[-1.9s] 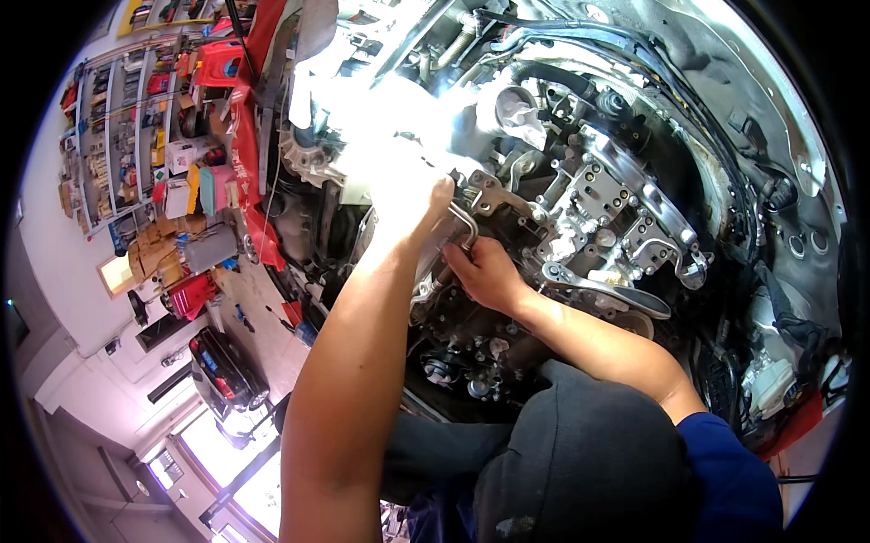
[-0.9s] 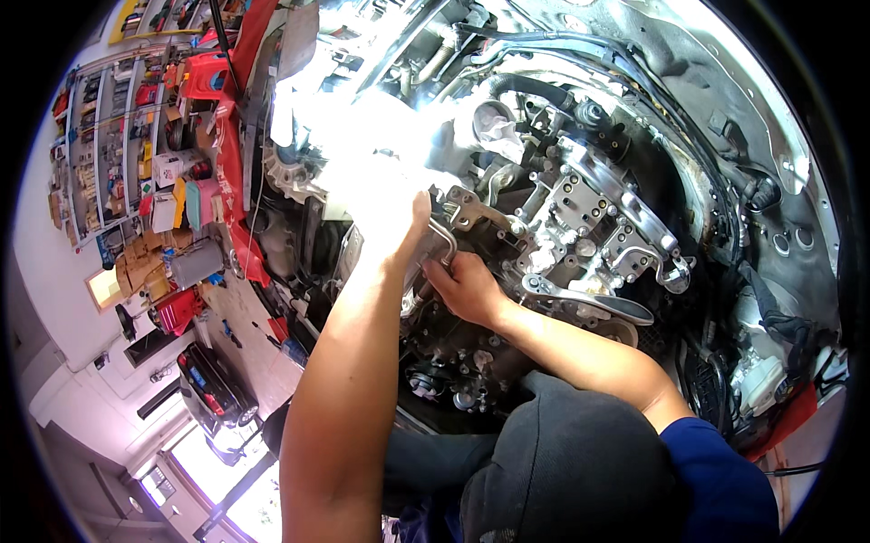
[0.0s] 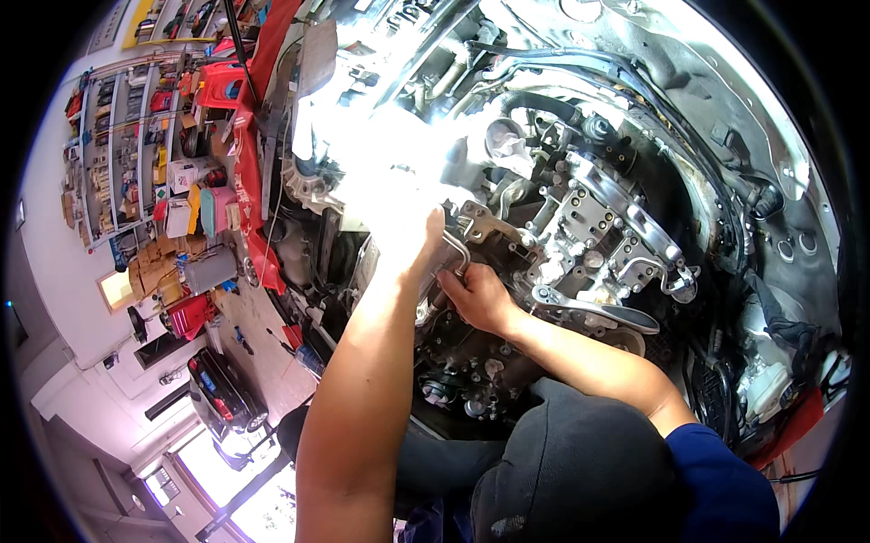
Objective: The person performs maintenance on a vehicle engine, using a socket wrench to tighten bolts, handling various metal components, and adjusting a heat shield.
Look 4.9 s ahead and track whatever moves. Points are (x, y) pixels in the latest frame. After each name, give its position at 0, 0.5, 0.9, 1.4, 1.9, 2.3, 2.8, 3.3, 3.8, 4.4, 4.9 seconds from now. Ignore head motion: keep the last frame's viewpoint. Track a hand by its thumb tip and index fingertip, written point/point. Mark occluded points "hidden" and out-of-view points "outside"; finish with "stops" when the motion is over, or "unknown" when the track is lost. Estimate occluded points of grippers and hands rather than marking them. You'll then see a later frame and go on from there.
small metal socket tool: hidden hidden hidden hidden hidden (413, 193) (403, 195) (378, 250) (479, 286) stops
left hand: (426, 199)/(418, 195) (427, 195)/(419, 193) (427, 195)/(417, 197) (422, 200)/(419, 198) (423, 202)/(409, 191) (403, 208)/(403, 204) (408, 204)/(404, 198) (357, 236)/(377, 231) (480, 298)/(467, 293) (467, 290)/(466, 286) (477, 298)/(466, 286)
right hand: (441, 276)/(445, 285) (442, 273)/(449, 285) (443, 272)/(454, 288) (443, 272)/(452, 289) (441, 276)/(450, 287) (432, 271)/(445, 291) (434, 270)/(449, 291) (466, 244)/(457, 266) (491, 225)/(491, 256) (489, 226)/(488, 246) (490, 218)/(489, 252)

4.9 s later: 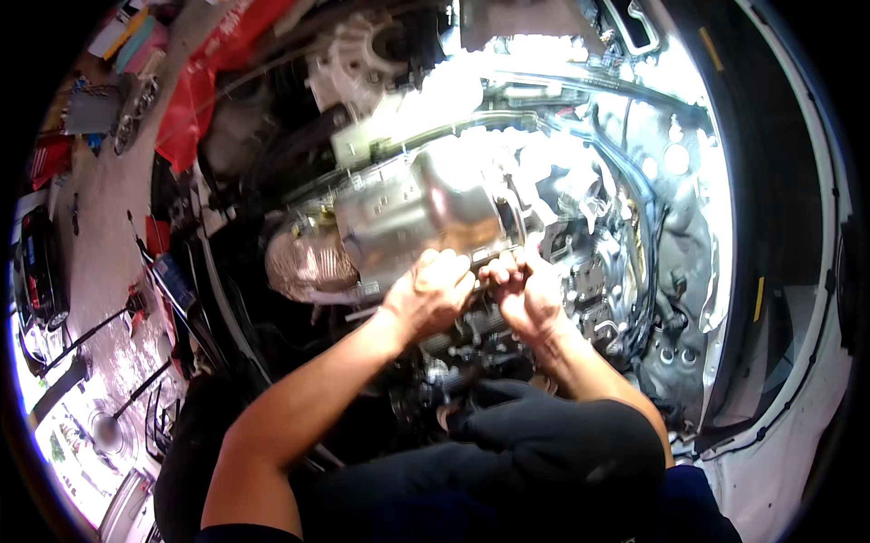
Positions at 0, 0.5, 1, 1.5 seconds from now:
left hand: (466, 292)/(461, 276) (477, 292)/(466, 275) (407, 307)/(392, 263) (377, 284)/(371, 248)
right hand: (532, 232)/(523, 261) (522, 233)/(525, 252) (458, 277)/(453, 301) (458, 270)/(455, 291)

